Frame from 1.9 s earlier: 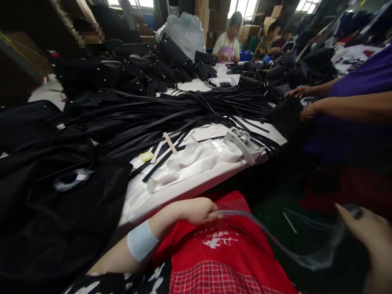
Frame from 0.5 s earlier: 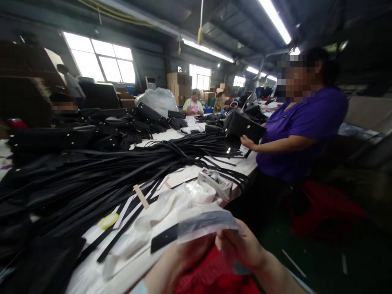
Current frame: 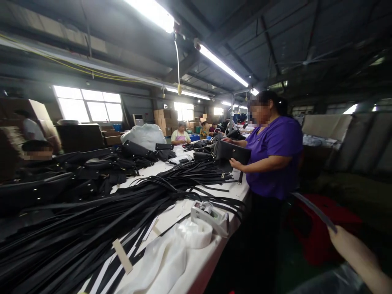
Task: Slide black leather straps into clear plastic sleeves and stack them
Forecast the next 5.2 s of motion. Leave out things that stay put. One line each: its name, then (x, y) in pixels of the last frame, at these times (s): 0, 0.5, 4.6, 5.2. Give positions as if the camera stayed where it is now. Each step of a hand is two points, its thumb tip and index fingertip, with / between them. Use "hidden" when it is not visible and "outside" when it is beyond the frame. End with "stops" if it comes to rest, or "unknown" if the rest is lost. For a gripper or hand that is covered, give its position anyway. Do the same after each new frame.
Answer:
black strap in clear plastic sleeve: outside outside (171, 272) outside

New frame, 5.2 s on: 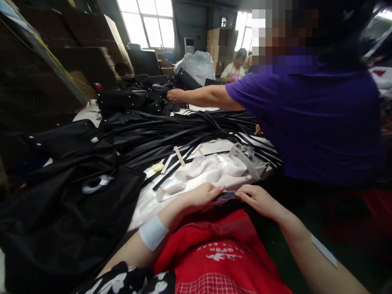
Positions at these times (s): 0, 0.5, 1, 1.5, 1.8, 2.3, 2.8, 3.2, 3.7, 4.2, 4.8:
black strap in clear plastic sleeve: (227, 196) (227, 198) (229, 238) (225, 245) (220, 240) (209, 237) (199, 235) (208, 235) (210, 235) (212, 236) (224, 237)
small paper strip: (179, 156) (179, 156) (179, 156) (179, 156) (179, 156) (175, 155) (186, 167) (215, 228) hidden hidden (227, 223)
left hand: (226, 188)/(221, 206) (216, 183)/(224, 196) (227, 221)/(234, 221) (228, 229)/(234, 232) (218, 229)/(225, 232) unknown
right hand: (236, 194)/(238, 202) (229, 200)/(224, 203) (231, 240)/(231, 239) (226, 243)/(223, 245) (208, 177)/(208, 184) (175, 161)/(178, 159) (190, 172)/(188, 174) (221, 221)/(229, 228) unknown

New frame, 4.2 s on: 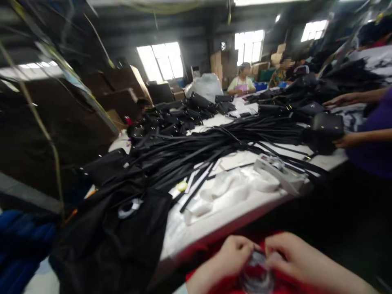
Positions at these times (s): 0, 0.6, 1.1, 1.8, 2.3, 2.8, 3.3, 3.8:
black strap in clear plastic sleeve: (257, 273) (273, 275) (271, 275) (275, 281) (277, 292) (259, 261) (259, 260) (259, 254)
small paper strip: hidden (274, 257) (275, 266) (278, 269) (279, 282) (267, 252) (262, 249) (259, 244)
left hand: (257, 247)/(264, 256) (271, 259)/(272, 267) (270, 265)/(266, 256) (282, 280)/(275, 279) (283, 291)/(275, 285) (266, 240)/(269, 246) (264, 242)/(262, 245) (262, 237)/(258, 238)
right hand: (261, 250)/(268, 257) (262, 245)/(267, 260) (271, 258)/(274, 265) (274, 261)/(280, 272) (274, 275)/(279, 278) (278, 256)/(260, 246) (297, 170)/(297, 172) (309, 175)/(312, 179)

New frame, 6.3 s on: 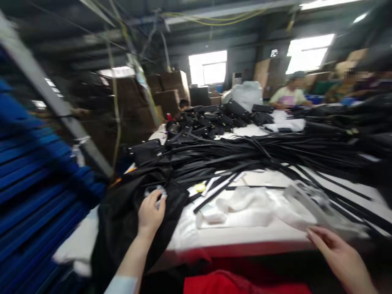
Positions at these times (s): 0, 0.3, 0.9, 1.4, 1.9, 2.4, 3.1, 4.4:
small yellow tape roll: (200, 188) (200, 188) (200, 188) (200, 188) (203, 189) (207, 187) (223, 193) (226, 193)
left hand: (166, 199)/(165, 194) (186, 216)/(184, 208) (214, 223)/(216, 216) (205, 193)/(200, 187) (203, 192)/(203, 193) (209, 190)/(210, 192) (244, 204)/(238, 198) (228, 207)/(230, 209)
right hand: (321, 234)/(319, 232) (351, 233)/(364, 221) (327, 232)/(342, 228) (325, 249)/(339, 236) (326, 276)/(327, 264) (323, 279)/(322, 272) (328, 288)/(324, 282) (291, 263)/(285, 263)

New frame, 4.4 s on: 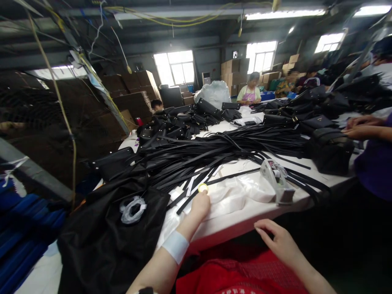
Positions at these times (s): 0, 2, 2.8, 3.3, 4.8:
empty clear plastic sleeve: hidden outside (210, 269) (202, 269) (204, 276)
left hand: (207, 201)/(208, 202) outside (222, 231)/(222, 238) (212, 227)/(209, 235) (223, 235)/(219, 238)
right hand: (258, 230)/(255, 232) (193, 244)/(187, 256) (222, 245)/(220, 256) (225, 240)/(221, 248) (222, 258)/(223, 273)

